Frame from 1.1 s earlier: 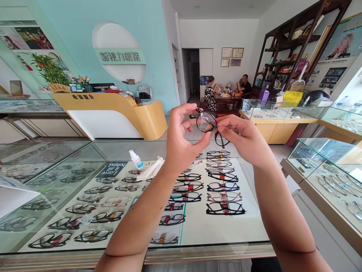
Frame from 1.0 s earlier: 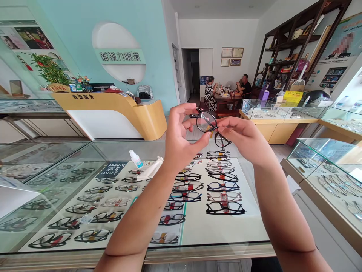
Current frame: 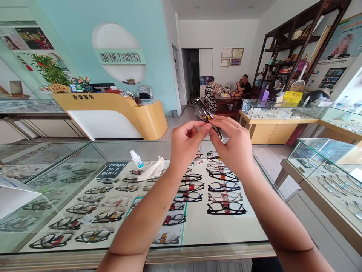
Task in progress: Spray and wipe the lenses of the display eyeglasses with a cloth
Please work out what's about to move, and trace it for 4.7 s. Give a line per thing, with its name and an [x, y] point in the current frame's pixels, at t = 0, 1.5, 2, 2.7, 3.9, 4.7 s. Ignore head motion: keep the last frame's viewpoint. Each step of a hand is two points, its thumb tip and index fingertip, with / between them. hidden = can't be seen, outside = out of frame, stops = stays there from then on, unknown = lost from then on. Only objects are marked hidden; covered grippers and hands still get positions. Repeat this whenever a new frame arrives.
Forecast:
black round-framed eyeglasses: [208, 119] [220, 155] stops
clear-framed eyeglasses: hidden [193, 164] [190, 161] [206, 151] [206, 159] [212, 165]
left hand: [213, 123]/[209, 127] [189, 168]/[189, 168] [189, 167]/[193, 167] [198, 167]/[207, 155] [207, 163]/[204, 164] [213, 169]/[210, 168]
right hand: [211, 129]/[203, 126] [230, 157]/[228, 159] [229, 158]/[226, 159] [217, 166]/[218, 167] [224, 160]/[221, 161] [215, 166]/[217, 159]

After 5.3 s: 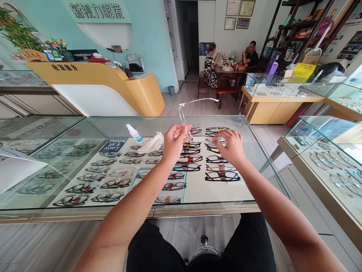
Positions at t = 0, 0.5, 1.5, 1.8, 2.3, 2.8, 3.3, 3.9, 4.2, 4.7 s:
clear-framed eyeglasses: [186, 125] [205, 136] [216, 134] [216, 134] [215, 133] [206, 140] [202, 142] [210, 134] [213, 133] [215, 132]
small white spray bottle: [135, 133] [135, 133] [134, 131] [136, 127] [181, 136] [186, 140] [190, 142] [196, 149] [175, 131] [132, 131]
left hand: [189, 126]/[186, 129] [208, 143]/[204, 143] [142, 131]/[132, 128] [145, 124]/[140, 124] [176, 118]/[185, 137] [190, 127]/[193, 144] [193, 130]/[196, 146] [202, 139]/[197, 155] [177, 121]/[182, 134] [139, 132]/[136, 128]
right hand: [214, 138]/[214, 138] [202, 150]/[201, 143] [210, 143]/[208, 136] [211, 142]/[208, 136] [209, 143]/[206, 138] [204, 149]/[198, 149] [204, 151]/[197, 152] [212, 140]/[203, 138] [215, 137]/[206, 135] [216, 137]/[208, 135]

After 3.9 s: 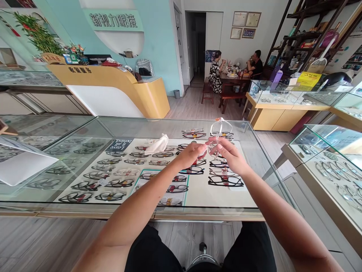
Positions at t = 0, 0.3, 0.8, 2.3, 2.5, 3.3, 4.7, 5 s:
clear-framed eyeglasses: [215, 138] [219, 137] [220, 136] [219, 136] [219, 137] [218, 137] [209, 145] [207, 145]
small white spray bottle: [202, 152] [182, 134] [140, 132] stops
cream cleaning cloth: [157, 144] [157, 144] [157, 144] [162, 142] [165, 141] [182, 135] [204, 137] [205, 138]
left hand: [207, 143]/[201, 158] [184, 124]/[187, 137] [146, 133]/[143, 129] [165, 140]/[162, 138] unknown
right hand: [217, 144]/[208, 141] [220, 141]/[211, 139] [222, 141]/[213, 138] [221, 141]/[213, 140] [221, 141]/[213, 140] [221, 141]/[212, 139] [209, 150]/[201, 153] [207, 152]/[200, 155]

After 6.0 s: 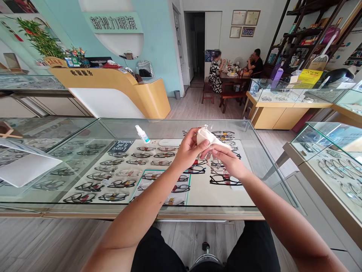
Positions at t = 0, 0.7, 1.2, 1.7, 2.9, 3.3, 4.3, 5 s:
cream cleaning cloth: [207, 139] [208, 139] [207, 142] [205, 146] [207, 142] [205, 145] stops
left hand: [210, 141]/[205, 132] [209, 140]/[199, 133] [211, 144]/[207, 143] [205, 136]/[201, 147] [208, 144]/[207, 140] [212, 146]/[203, 144] [203, 137]/[201, 146] [202, 137]/[200, 146]
right hand: [211, 149]/[203, 159] [211, 149]/[204, 161] [211, 149]/[205, 161] [209, 152]/[205, 166] [217, 146]/[213, 159] [211, 151]/[208, 166] stops

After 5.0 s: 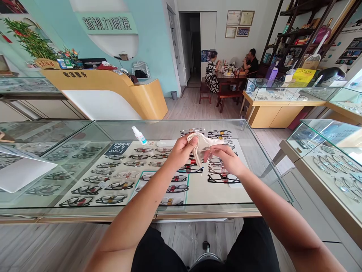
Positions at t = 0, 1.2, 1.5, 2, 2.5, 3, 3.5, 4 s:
clear-framed eyeglasses: [205, 146] [205, 146] [204, 146] [217, 135] [210, 138] stops
cream cleaning cloth: [201, 144] [199, 145] [199, 145] [203, 148] [207, 156] [211, 155] stops
left hand: [199, 137]/[197, 146] [208, 144]/[200, 145] [195, 135]/[195, 146] [199, 138]/[204, 144] [210, 145]/[210, 154] [213, 156]/[215, 154] [217, 152]/[214, 147] [207, 143]/[212, 151]
right hand: [209, 149]/[205, 162] [206, 150]/[205, 166] [206, 149]/[203, 164] [222, 137]/[211, 143] [213, 143]/[201, 143] stops

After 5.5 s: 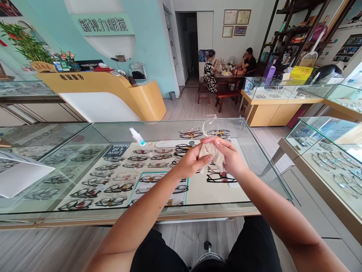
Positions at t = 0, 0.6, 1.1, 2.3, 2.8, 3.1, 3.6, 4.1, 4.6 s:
clear-framed eyeglasses: [209, 138] [211, 137] [217, 135] [233, 126] [221, 136] [216, 137] [226, 119] [221, 115] [198, 85]
cream cleaning cloth: [211, 156] [211, 157] hidden [164, 152] [156, 154] hidden hidden hidden hidden
left hand: [214, 156]/[216, 149] [203, 142]/[208, 152] unknown
right hand: [213, 139]/[203, 143] [214, 139]/[203, 141] [215, 141]/[207, 138] [236, 128]/[225, 130] [225, 136]/[218, 145] [222, 135]/[218, 147] [232, 115]/[229, 134] [218, 125]/[219, 128] [216, 110]/[227, 78]

